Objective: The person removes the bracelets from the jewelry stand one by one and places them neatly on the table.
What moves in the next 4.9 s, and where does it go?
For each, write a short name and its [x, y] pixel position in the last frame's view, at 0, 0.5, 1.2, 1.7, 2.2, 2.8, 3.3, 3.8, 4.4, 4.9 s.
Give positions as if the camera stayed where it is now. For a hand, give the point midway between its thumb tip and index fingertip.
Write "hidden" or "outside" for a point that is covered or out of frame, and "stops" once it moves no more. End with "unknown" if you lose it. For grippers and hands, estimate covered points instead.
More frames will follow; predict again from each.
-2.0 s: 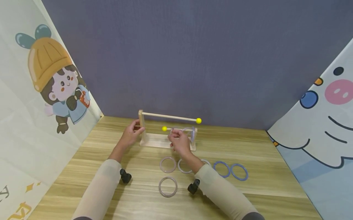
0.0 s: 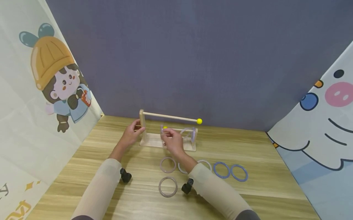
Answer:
gray marbled bracelet: [162, 134] [162, 136] [163, 144] [167, 154] [171, 165] [179, 180] [185, 184] [187, 187] stops
right hand: [162, 134] [163, 136] [165, 147] [170, 159] [177, 172] [186, 187] [192, 193] [194, 197] [194, 197] [194, 188]

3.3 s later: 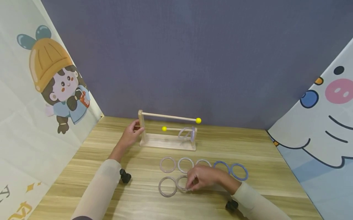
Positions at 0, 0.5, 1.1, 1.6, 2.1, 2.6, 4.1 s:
right hand: [192, 192] [194, 196] [194, 196] [193, 187] [187, 155] [185, 141] [181, 136]

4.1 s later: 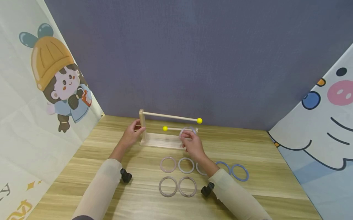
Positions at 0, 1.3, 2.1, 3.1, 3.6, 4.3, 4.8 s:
pale pink bracelet: [187, 134] [182, 136] [178, 134] [170, 133] [167, 133] [163, 133] [164, 137]
right hand: [182, 136] [183, 136] [178, 133] [170, 133] [167, 133] [163, 134] [166, 141]

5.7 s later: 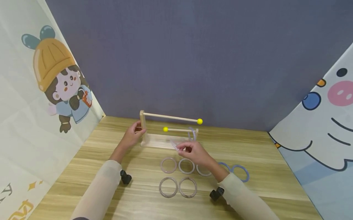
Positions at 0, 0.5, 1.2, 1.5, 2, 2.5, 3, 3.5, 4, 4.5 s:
pale pink bracelet: [176, 148] [184, 157] [194, 177] [201, 183] [207, 188] stops
left hand: [145, 126] [145, 128] [146, 131] [146, 133] [146, 134] [146, 136] stops
right hand: [178, 153] [186, 164] [200, 185] [208, 191] [214, 197] [216, 201] [215, 199] [206, 181] [199, 156] [198, 141]

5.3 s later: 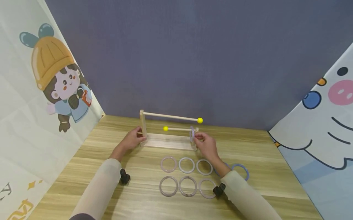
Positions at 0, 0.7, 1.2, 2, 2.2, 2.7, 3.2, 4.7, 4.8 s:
lavender bracelet: [192, 134] [192, 135] [192, 135] [189, 135] [188, 135] [186, 134] [184, 129] [173, 132] [172, 132]
right hand: [195, 138] [192, 137] [188, 137] [187, 137] [188, 136] [186, 136] [184, 131] [173, 133] [172, 133]

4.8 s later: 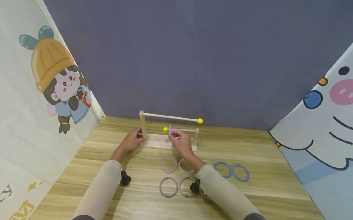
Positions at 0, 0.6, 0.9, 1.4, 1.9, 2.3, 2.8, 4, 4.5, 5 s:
lavender bracelet: [170, 134] [165, 135] [164, 136] [164, 138] [167, 143] [172, 145] [180, 148] [199, 159] [205, 162] [210, 170]
right hand: [170, 135] [165, 137] [164, 138] [166, 144] [169, 148] [174, 151] [182, 155] [201, 167] [209, 171] [215, 179]

